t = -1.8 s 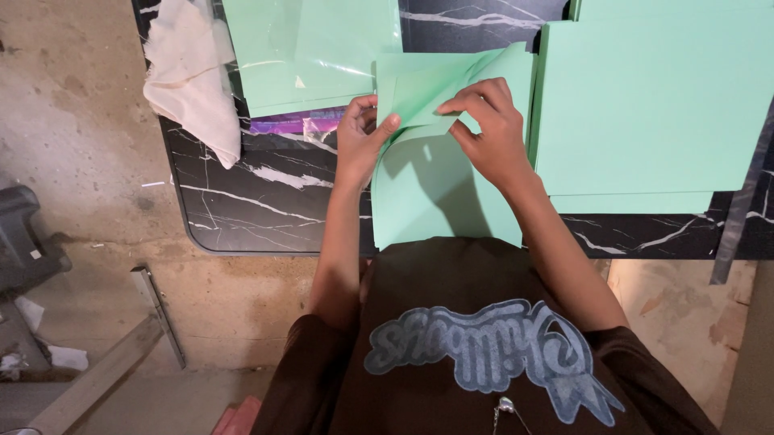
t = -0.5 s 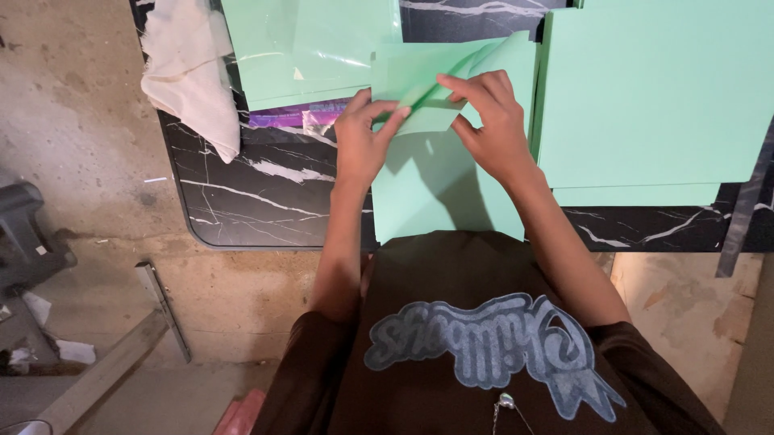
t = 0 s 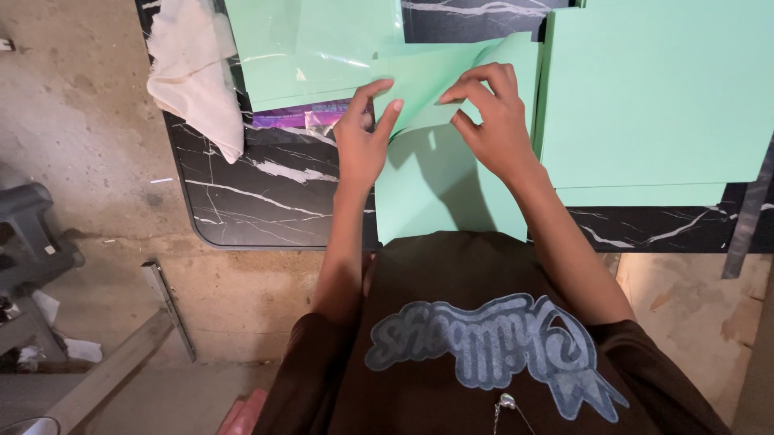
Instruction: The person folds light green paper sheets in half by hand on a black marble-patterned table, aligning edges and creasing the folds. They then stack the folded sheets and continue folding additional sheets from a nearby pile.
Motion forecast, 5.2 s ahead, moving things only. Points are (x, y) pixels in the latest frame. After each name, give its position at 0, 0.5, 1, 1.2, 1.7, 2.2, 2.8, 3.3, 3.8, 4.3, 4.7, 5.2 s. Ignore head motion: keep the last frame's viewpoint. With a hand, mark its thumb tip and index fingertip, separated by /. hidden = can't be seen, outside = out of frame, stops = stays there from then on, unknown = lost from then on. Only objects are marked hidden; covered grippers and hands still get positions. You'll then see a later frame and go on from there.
left hand: (397, 105)/(390, 88) (410, 114)/(396, 89) (413, 121)/(400, 100) (406, 115)/(400, 108) (428, 116)/(401, 59) (426, 112)/(400, 79) (406, 107)/(412, 105) (400, 97)/(370, 90) (382, 99)/(372, 92) (408, 122)/(415, 117) (399, 78)/(373, 74) (376, 84)/(373, 63)
right hand: (457, 112)/(446, 100) (454, 112)/(452, 96) (458, 110)/(450, 100) (465, 109)/(452, 102) (465, 110)/(452, 101) (456, 119)/(447, 110) (462, 117)/(444, 87) (465, 121)/(449, 113) (460, 124)/(445, 115) (445, 117)/(446, 88) (458, 131)/(452, 118) (456, 133)/(447, 122)

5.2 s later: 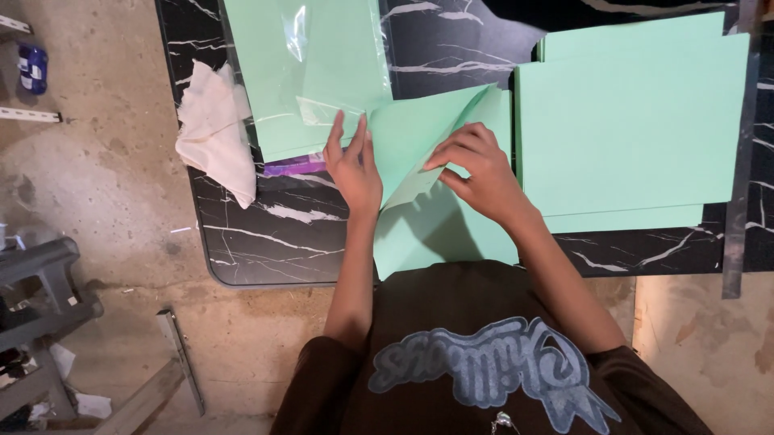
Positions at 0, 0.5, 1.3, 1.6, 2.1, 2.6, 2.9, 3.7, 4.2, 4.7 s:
left hand: (370, 137)/(367, 120) (377, 150)/(402, 149) (370, 142)/(359, 143) (402, 163)/(395, 163) (398, 131)/(370, 141) (373, 139)/(367, 148) (366, 146)/(361, 132) (374, 132)/(362, 136) (413, 166)/(411, 166) (380, 128)/(366, 129)
right hand: (440, 176)/(430, 167) (435, 173)/(430, 164) (435, 177)/(427, 166) (431, 171)/(420, 137) (437, 180)/(429, 169) (436, 181)/(432, 170) (429, 168)/(432, 150) (433, 175)/(437, 164) (427, 172)/(429, 128) (434, 177)/(434, 166)

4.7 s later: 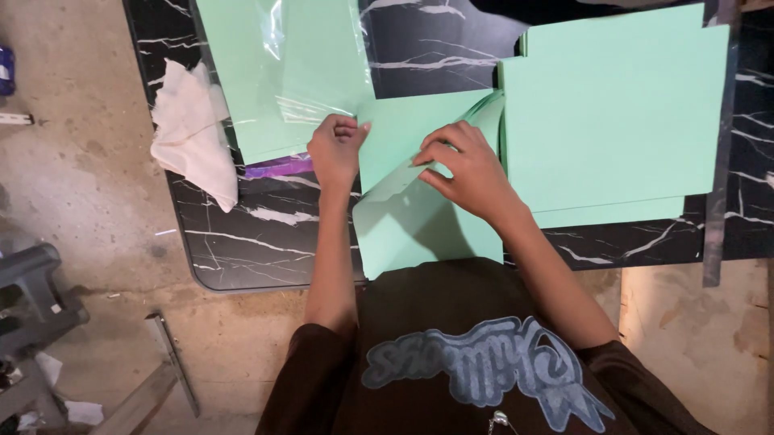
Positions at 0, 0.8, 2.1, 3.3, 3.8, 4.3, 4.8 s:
left hand: (368, 126)/(355, 127) (361, 125)/(362, 126) (378, 146)/(352, 103) (381, 123)/(376, 119) (386, 125)/(367, 111) (354, 112)/(344, 99) (345, 118)/(312, 106)
right hand: (423, 176)/(423, 165) (421, 176)/(420, 164) (409, 168)/(382, 127) (429, 170)/(417, 156) (432, 174)/(422, 161) (425, 181)/(415, 169) (422, 184)/(418, 173)

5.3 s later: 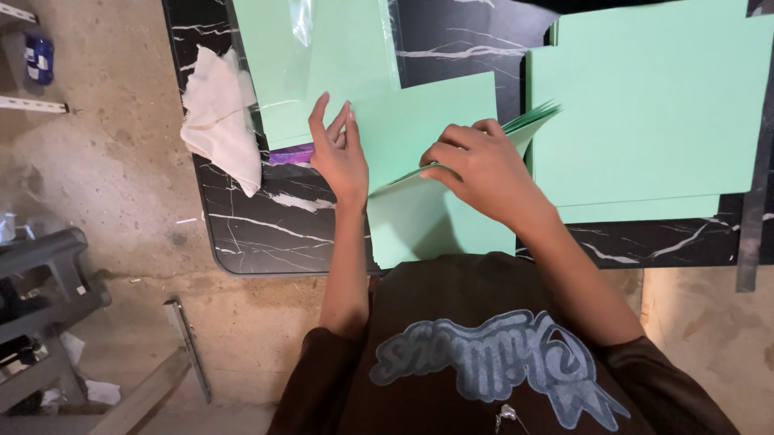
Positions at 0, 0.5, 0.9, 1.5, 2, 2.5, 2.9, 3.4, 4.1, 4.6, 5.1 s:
left hand: (350, 116)/(328, 96) (357, 114)/(350, 113) (356, 111)/(359, 107) (372, 134)/(370, 132) (383, 153)/(380, 148) (371, 136)/(349, 103) (388, 148)/(371, 105) (389, 139)/(358, 112) (379, 148)/(365, 110) (381, 164)/(368, 109) (377, 134)/(362, 123)
right hand: (424, 178)/(433, 166) (423, 177)/(430, 166) (421, 168)/(425, 154) (411, 166)/(398, 120) (429, 160)/(416, 147) (436, 170)/(425, 160) (428, 154)/(395, 114) (433, 168)/(422, 156) (420, 161)/(395, 122) (404, 164)/(407, 151) (419, 174)/(422, 163)

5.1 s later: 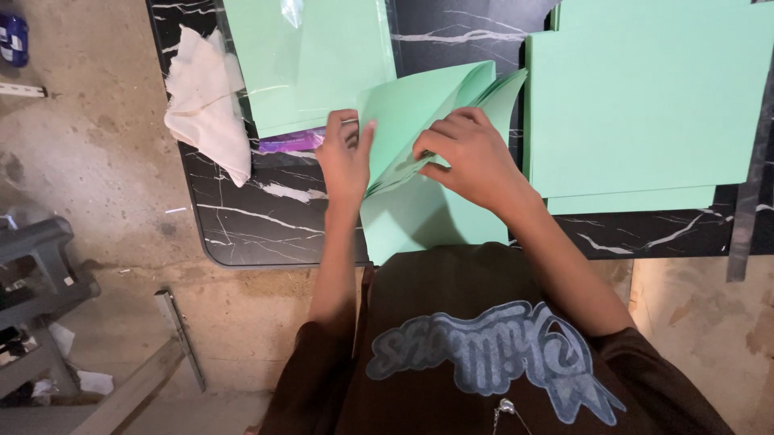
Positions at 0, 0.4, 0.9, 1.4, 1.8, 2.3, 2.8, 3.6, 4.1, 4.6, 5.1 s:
bundle of light green paper sheets: (432, 167) (433, 170) (436, 173) (430, 198) (429, 184) (471, 240) (563, 149) (500, 150) (487, 170) (498, 150) (499, 193)
single light green paper sheet: hidden hidden hidden (391, 120) (161, 195) (299, 68) (293, 80) stops
left hand: (379, 127)/(363, 115) (372, 132)/(363, 133) (403, 157)/(389, 147) (340, 140)/(336, 141) (122, 243)/(146, 247) (270, 93)/(215, 92) (420, 172)/(427, 149) (412, 166)/(395, 161) (402, 197)/(364, 152) (401, 192)/(394, 143) (402, 196)/(387, 159)
right hand: (424, 169)/(427, 157) (419, 168)/(423, 152) (432, 163)/(423, 147) (460, 168)/(451, 156) (414, 128)/(423, 106) (534, 205)/(514, 191) (556, 170)/(675, 138) (564, 146)/(583, 120) (553, 187)/(584, 117) (578, 143)/(580, 118) (613, 204)/(598, 152)

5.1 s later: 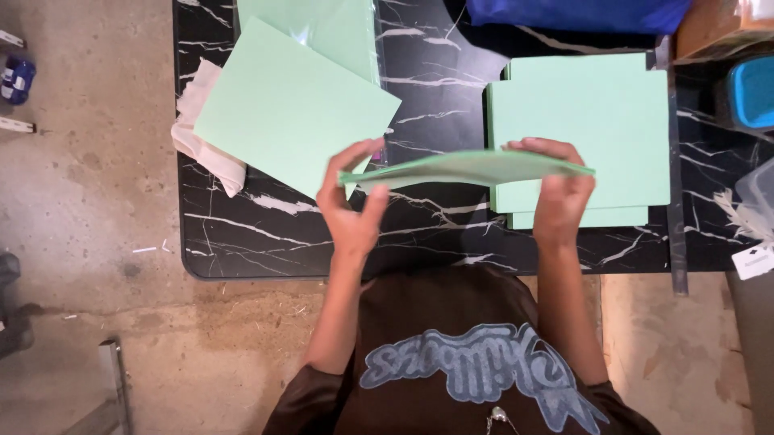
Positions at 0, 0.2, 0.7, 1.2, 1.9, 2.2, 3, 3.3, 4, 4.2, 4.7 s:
bundle of light green paper sheets: (463, 168) (454, 176) (461, 150) (467, 147) (440, 178) (467, 182) (512, 139) stops
left hand: (386, 169)/(375, 140) (361, 155)/(365, 138) (404, 171)/(393, 166) (396, 177)/(393, 164) (395, 214)/(392, 224) (415, 204)/(411, 213) (466, 181)/(439, 164) (460, 177)/(434, 163) (439, 194)/(400, 181) (432, 223)/(415, 223) (444, 230)/(433, 230)
right hand: (547, 169)/(534, 142) (587, 152)/(545, 139) (511, 159)/(516, 141) (495, 159)/(500, 146) (480, 195)/(491, 182) (520, 206)/(538, 192) (561, 151)/(582, 128) (554, 155)/(577, 132) (586, 168)/(598, 157) (590, 200)/(594, 209) (560, 220)/(563, 225)

